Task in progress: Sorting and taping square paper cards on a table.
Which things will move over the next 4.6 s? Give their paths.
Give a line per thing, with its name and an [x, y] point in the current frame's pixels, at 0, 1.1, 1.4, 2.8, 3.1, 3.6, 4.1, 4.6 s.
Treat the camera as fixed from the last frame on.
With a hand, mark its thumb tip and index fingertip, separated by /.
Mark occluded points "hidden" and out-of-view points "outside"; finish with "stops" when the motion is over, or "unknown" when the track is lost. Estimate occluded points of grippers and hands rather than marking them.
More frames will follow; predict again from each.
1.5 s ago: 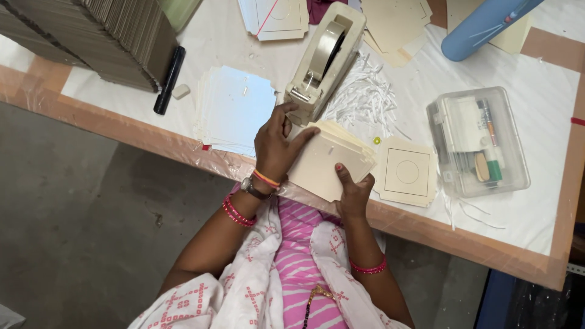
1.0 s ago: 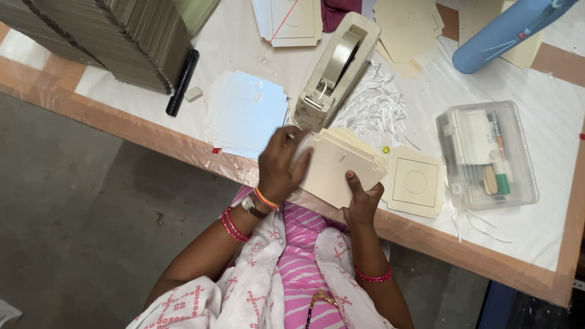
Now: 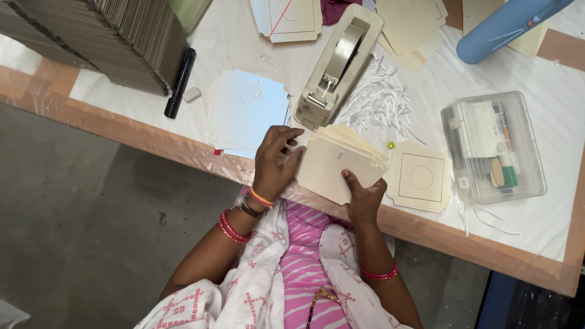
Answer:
stack of square paper cards: [343, 163] [341, 164] [303, 163] [328, 162] [340, 159] stops
cream and pale blue square card: [338, 170] [254, 120] [244, 107] stops
cream and pale blue square card: hidden [334, 171] [300, 172] [325, 168] [336, 168] stops
left hand: [303, 148]/[302, 135] [239, 110]/[231, 96] [301, 85]/[294, 82] [303, 106]/[305, 89] [323, 150]/[328, 120] [333, 148]/[324, 122] [339, 146]/[307, 119] [339, 148]/[308, 111]
right hand: [345, 171]/[355, 164] [345, 169]/[353, 162] [312, 169]/[314, 156] [335, 164]/[341, 157] [343, 164]/[350, 155] [341, 167]/[353, 156] [345, 167]/[356, 156] [348, 166]/[355, 156]

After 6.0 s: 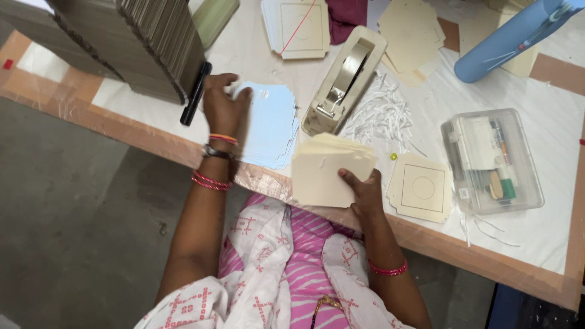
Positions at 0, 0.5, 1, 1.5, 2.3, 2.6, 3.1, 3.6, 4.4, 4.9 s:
stack of square paper cards: [332, 169] [308, 167] [307, 166] [324, 167] [356, 169] [355, 170] [355, 169] [353, 169] [357, 166] [349, 171]
cream and pale blue square card: [327, 178] [303, 177] [304, 174] [319, 177] [348, 178] [347, 178] [348, 176] [346, 178] [344, 180] [265, 119]
left hand: [249, 90]/[236, 79] [328, 96]/[329, 95] [323, 113]/[314, 100] [310, 112]/[313, 95] [345, 159]/[338, 133] [346, 157]/[334, 131] [349, 172]/[320, 123] [344, 155]/[314, 117] [326, 165]/[316, 152] [244, 101]/[242, 96]
right hand: [341, 171]/[344, 162] [317, 166]/[315, 148] [314, 165]/[314, 152] [334, 169]/[336, 160] [355, 175]/[365, 166] [352, 177]/[364, 168] [362, 175]/[372, 168] [364, 176]/[372, 167] [361, 177]/[370, 168] [354, 176]/[362, 169]

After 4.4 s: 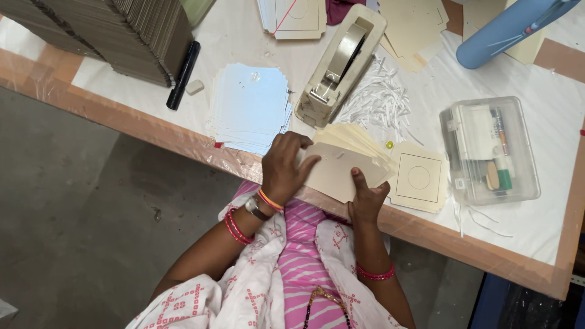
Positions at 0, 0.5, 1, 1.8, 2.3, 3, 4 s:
stack of square paper cards: [352, 157] [344, 163] [303, 155] [301, 154] [332, 163] [354, 157] [352, 160]
cream and pale blue square card: [338, 172] [255, 109] [248, 103] stops
cream and pale blue square card: hidden [338, 169] [300, 164] [300, 162] [326, 169] [348, 165] [347, 166]
left hand: [319, 157]/[308, 143] [233, 90]/[231, 85] [323, 90]/[309, 98] [310, 105]/[301, 80] [298, 103]/[304, 79] [343, 150]/[340, 117] [352, 154]/[321, 117]
right hand: [355, 169]/[365, 159] [348, 168]/[357, 161] [311, 159]/[314, 140] [306, 156]/[308, 144] [340, 168]/[346, 160] [348, 163]/[361, 153] [351, 166]/[361, 156]

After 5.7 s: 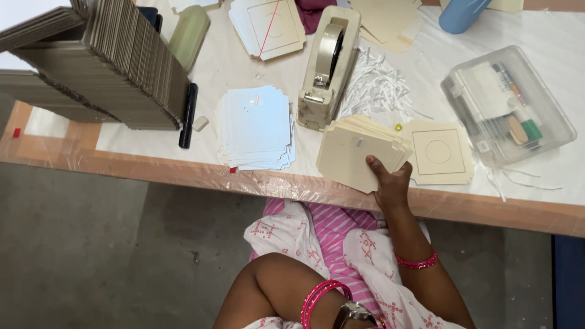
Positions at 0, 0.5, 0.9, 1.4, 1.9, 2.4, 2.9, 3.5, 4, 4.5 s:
stack of square paper cards: [363, 153] [356, 160] [356, 168] [360, 175] [360, 171] [350, 162] [361, 157] [363, 164] [373, 163] [377, 166]
cream and pale blue square card: [357, 159] [357, 158] [353, 158] [355, 159] [358, 169] [352, 168] [342, 161] [305, 172] [327, 159] [341, 176]
right hand: [370, 157]/[378, 148] [369, 155]/[378, 144] [366, 156]/[379, 144] [371, 161]/[380, 146] [367, 164]/[372, 153] [365, 165]/[375, 155] [367, 165]/[376, 154] [370, 162]/[375, 152] [363, 165]/[370, 154] [370, 177]/[380, 166]

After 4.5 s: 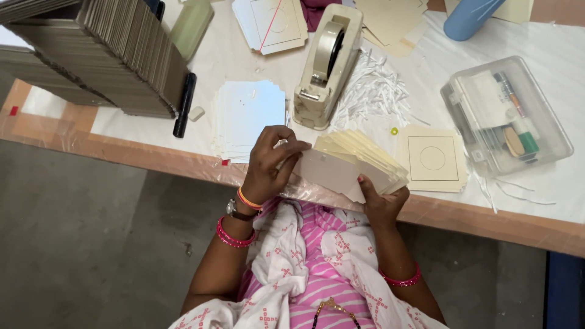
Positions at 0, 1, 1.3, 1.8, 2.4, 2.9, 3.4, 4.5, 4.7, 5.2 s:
stack of square paper cards: [362, 160] [339, 150] [339, 150] [339, 150] [339, 150] [339, 150] [339, 150] [339, 150] [339, 150] [359, 160]
cream and pale blue square card: [331, 172] [326, 172] [322, 193] [317, 201] [268, 179] [232, 112] stops
cream square card: hidden hidden hidden hidden [350, 169] [345, 177] [391, 164] [425, 154] [427, 153] [432, 164]
left hand: [297, 157]/[304, 143] [296, 159]/[299, 151] [299, 185]/[300, 178] [303, 204]/[304, 198] [236, 170]/[240, 166] [284, 149]/[288, 138] [310, 176]/[310, 153] [307, 173]/[307, 162] [305, 172]/[303, 161] [342, 168]/[321, 134]
right hand: [362, 176]/[373, 167] [355, 175]/[362, 154] [345, 193]/[341, 182] [341, 198]/[331, 189] [380, 171]/[380, 156] [373, 174]/[377, 162] [409, 184]/[415, 184] [409, 178]/[408, 176] [397, 171]/[407, 163] [362, 181]/[393, 157]

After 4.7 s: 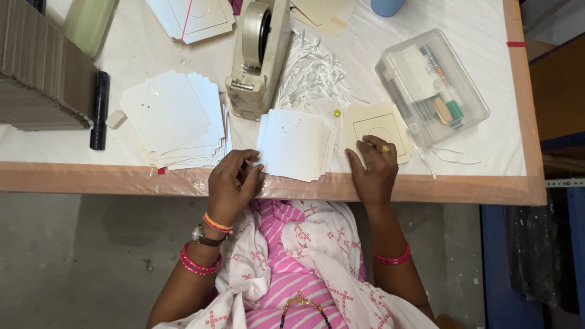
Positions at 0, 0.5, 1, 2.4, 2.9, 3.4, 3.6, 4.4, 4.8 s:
stack of square paper cards: [296, 145] [308, 148] [307, 152] [244, 153] [266, 165] [283, 163] stops
cream square card: [377, 130] [382, 140] stops
cream and pale blue square card: hidden hidden [312, 157] [258, 157] [281, 161] [298, 165] stops
left hand: [259, 166]/[256, 155] [297, 157]/[271, 125] [288, 159]/[288, 136] [248, 92]/[233, 74] [240, 103]/[232, 83] [288, 149]/[278, 115] [294, 149]/[280, 114] [289, 168]/[268, 123] [289, 165]/[270, 130]
right hand: [350, 152]/[359, 143] [319, 166]/[345, 138] [319, 170]/[359, 133] [271, 150]/[267, 145] [295, 152]/[292, 146] [306, 159]/[306, 152] [305, 161]/[305, 151] [308, 162]/[309, 157] [309, 162]/[312, 154]

